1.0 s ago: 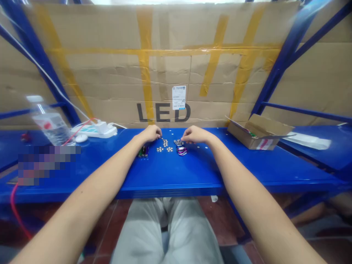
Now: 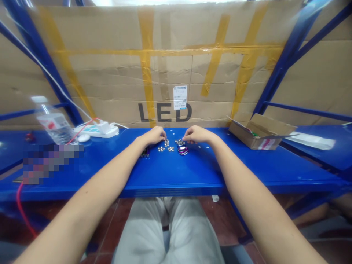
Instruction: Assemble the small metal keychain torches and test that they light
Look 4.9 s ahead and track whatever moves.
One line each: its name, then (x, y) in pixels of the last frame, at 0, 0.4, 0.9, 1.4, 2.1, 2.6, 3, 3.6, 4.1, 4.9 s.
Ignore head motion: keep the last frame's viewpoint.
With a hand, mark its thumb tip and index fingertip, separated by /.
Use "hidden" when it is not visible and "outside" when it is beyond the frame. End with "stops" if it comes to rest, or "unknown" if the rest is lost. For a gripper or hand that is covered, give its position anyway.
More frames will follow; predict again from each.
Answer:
purple metal torch body: hidden hidden hidden hidden hidden hidden (148, 150) (148, 150) (148, 147) (152, 136)
left hand: (164, 139)/(166, 140) (160, 140)/(162, 142) (161, 140)/(163, 138) (163, 139)/(168, 139) (162, 139)/(171, 142) (155, 136)/(158, 136) (148, 135)/(148, 136) (134, 131)/(136, 134) (149, 154)/(153, 142) (155, 134)/(155, 130)

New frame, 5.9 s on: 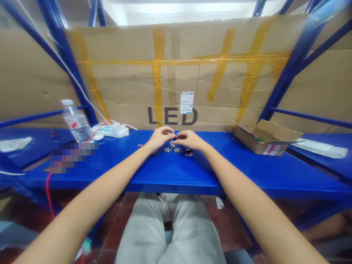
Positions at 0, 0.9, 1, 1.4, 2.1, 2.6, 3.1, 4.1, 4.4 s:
purple metal torch body: (174, 135) (183, 134) stops
left hand: (176, 136)/(174, 133) (168, 140)/(172, 141) (165, 139)/(168, 140) (165, 142)/(165, 143) (163, 144)/(164, 145) (161, 145)/(164, 146) (159, 145)/(163, 146) (167, 141)/(169, 141) (181, 138)/(183, 137)
right hand: (174, 142)/(176, 142) (182, 137)/(187, 140) (182, 138)/(188, 140) (180, 140)/(180, 142) (180, 141)/(180, 143) (180, 142)/(180, 143) (180, 142)/(180, 143) (181, 139)/(178, 139) (182, 140)/(179, 139)

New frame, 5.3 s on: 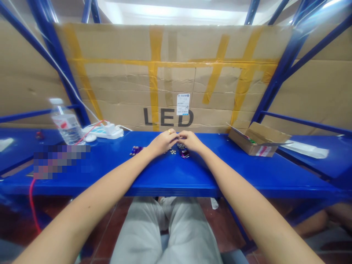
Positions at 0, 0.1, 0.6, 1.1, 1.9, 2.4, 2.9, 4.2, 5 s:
purple metal torch body: (178, 137) (178, 137) (179, 136) (177, 135) (177, 137) (181, 131) (182, 129) (181, 132) (176, 134)
left hand: (177, 139)/(180, 138) (178, 139)/(180, 138) (178, 138)/(179, 139) (175, 137)/(175, 133) (180, 142)/(176, 140) (176, 140)/(180, 141) (174, 138)/(180, 139) (166, 140)/(172, 134) (176, 133)/(177, 134)
right hand: (176, 141)/(174, 140) (177, 140)/(174, 139) (177, 139)/(174, 137) (175, 139)/(173, 137) (181, 137)/(174, 138) (176, 135)/(180, 134) (176, 131)/(180, 132) (180, 132)/(180, 133) (177, 138)/(176, 135)

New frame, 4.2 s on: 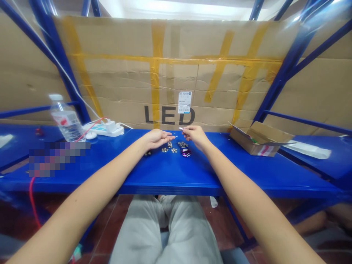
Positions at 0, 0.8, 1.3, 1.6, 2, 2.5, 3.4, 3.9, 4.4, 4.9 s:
purple metal torch body: (183, 131) (177, 133) stops
left hand: (167, 138)/(173, 133) (177, 131)/(178, 132) (177, 134)/(182, 130) (178, 134)/(183, 130) (178, 134)/(182, 130) (170, 125)/(172, 127) (157, 143)/(160, 145) (172, 131)/(173, 130) (178, 135)/(180, 135) (178, 135)/(178, 137)
right hand: (182, 131)/(181, 131) (178, 136)/(177, 133) stops

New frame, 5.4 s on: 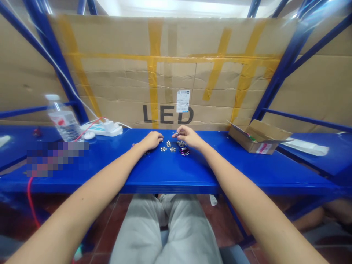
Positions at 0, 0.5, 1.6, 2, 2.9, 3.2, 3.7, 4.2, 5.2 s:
purple metal torch body: (175, 135) (174, 136) (173, 132) (165, 129) (174, 132) stops
left hand: (162, 139)/(164, 140) (159, 143)/(162, 144) (174, 133)/(173, 133) (166, 126)/(167, 126) (175, 136)/(176, 135) (175, 135)/(176, 135) (175, 135)/(174, 138) (176, 135)/(175, 138) (176, 136)/(177, 136)
right hand: (178, 138)/(178, 133) (176, 139)/(177, 134) (173, 138)/(176, 135) (186, 138)/(186, 138) (179, 132)/(180, 132) (178, 133)/(178, 134) (179, 135)/(178, 137) (176, 135)/(180, 136) (174, 135)/(180, 136)

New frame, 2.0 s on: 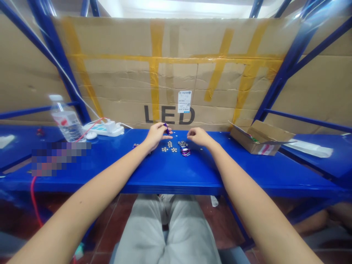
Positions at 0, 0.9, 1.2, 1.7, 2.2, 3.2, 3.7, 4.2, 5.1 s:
purple metal torch body: (166, 129) (176, 133) (176, 133) (176, 135) (176, 134) (176, 135) (176, 134) (177, 136) (172, 132)
left hand: (168, 126)/(169, 126) (177, 136)/(177, 136) (177, 135)/(178, 136) (176, 135)/(176, 139) (178, 135)/(176, 138) (177, 136)/(178, 136) (178, 136)/(178, 138) (178, 137)/(178, 139) (175, 132)/(176, 132)
right hand: (188, 138)/(188, 138) (181, 132)/(181, 132) (180, 133)/(180, 134) (181, 135)/(180, 137) (177, 135)/(181, 137) (176, 135)/(182, 136) (177, 135)/(182, 136) (178, 136)/(183, 136) (187, 151)/(187, 150)

